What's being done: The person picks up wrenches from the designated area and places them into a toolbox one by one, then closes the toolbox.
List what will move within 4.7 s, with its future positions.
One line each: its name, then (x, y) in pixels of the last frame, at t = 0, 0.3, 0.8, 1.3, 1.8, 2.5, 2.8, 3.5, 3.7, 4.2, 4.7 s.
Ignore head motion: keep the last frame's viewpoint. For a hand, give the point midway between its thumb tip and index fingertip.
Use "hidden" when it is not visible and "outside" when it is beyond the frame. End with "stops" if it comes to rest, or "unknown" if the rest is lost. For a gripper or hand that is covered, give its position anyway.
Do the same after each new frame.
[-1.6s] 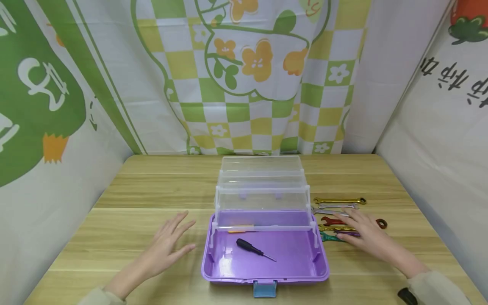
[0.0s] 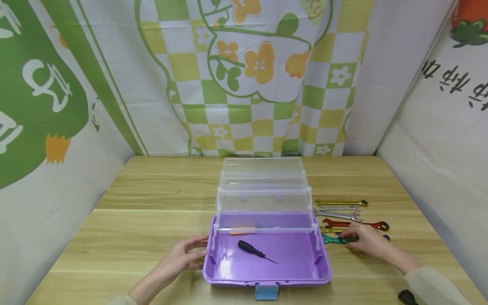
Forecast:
green combination wrench: (343, 241) (343, 241) (343, 242) (344, 240) (346, 221) (327, 204) (313, 201) (277, 200) (269, 203) (258, 209) (258, 209)
right hand: (332, 239) (333, 239) (334, 241) (335, 241) (341, 222) (321, 205) (308, 202) (273, 200) (266, 201) (253, 209) (251, 211)

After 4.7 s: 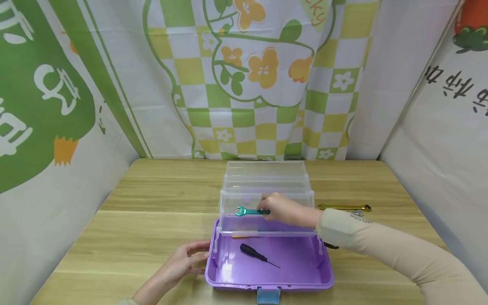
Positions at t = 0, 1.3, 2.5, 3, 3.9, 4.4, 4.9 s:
right hand: (253, 214) (254, 212) (294, 211) (315, 211) (337, 228) (342, 237) (344, 241)

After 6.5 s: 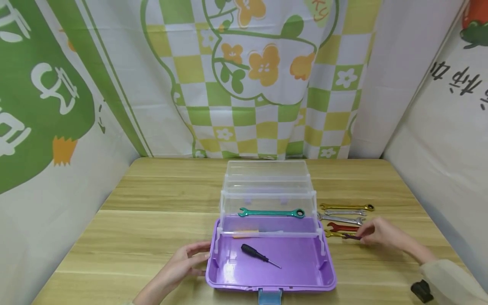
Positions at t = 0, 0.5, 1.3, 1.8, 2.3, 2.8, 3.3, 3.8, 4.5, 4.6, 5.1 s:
purple combination wrench: (358, 238) (352, 228) (334, 212) (321, 207) (300, 205) (280, 208) (273, 215) stops
right hand: (348, 238) (343, 227) (329, 211) (313, 207) (293, 205) (273, 209) (266, 214) (265, 218) stops

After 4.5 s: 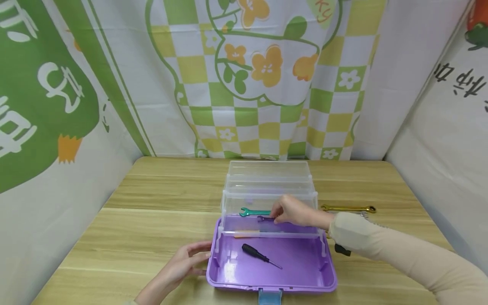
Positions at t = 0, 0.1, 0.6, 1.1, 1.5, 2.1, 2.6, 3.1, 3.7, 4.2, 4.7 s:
purple combination wrench: (272, 219) (273, 219) (272, 218) (273, 218) (283, 219) stops
right hand: (265, 220) (265, 219) (264, 217) (266, 216) (274, 214) (290, 214) (307, 215) (325, 220) (336, 231) (338, 235) (337, 236)

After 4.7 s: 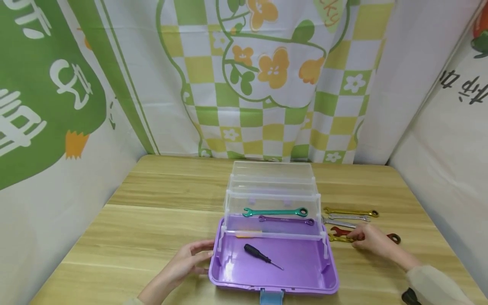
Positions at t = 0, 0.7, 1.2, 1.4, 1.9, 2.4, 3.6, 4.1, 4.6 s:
gold combination wrench: (348, 240) (348, 241) (348, 242) (348, 242) (348, 235) (347, 228) (328, 211) (308, 209) (290, 209)
right hand: (339, 239) (340, 240) (340, 241) (340, 240) (342, 235) (342, 229) (322, 212) (303, 210) (285, 210)

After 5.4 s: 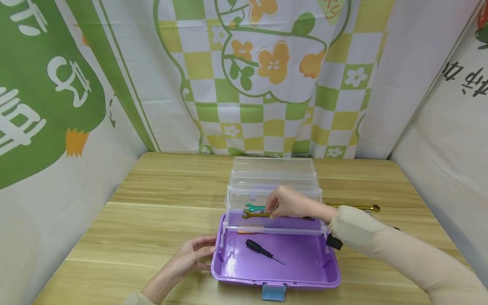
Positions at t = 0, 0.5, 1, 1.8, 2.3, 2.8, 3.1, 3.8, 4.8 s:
right hand: (262, 215) (257, 219) (257, 221) (256, 219) (257, 218) (258, 216) (263, 216) (285, 213) (331, 215)

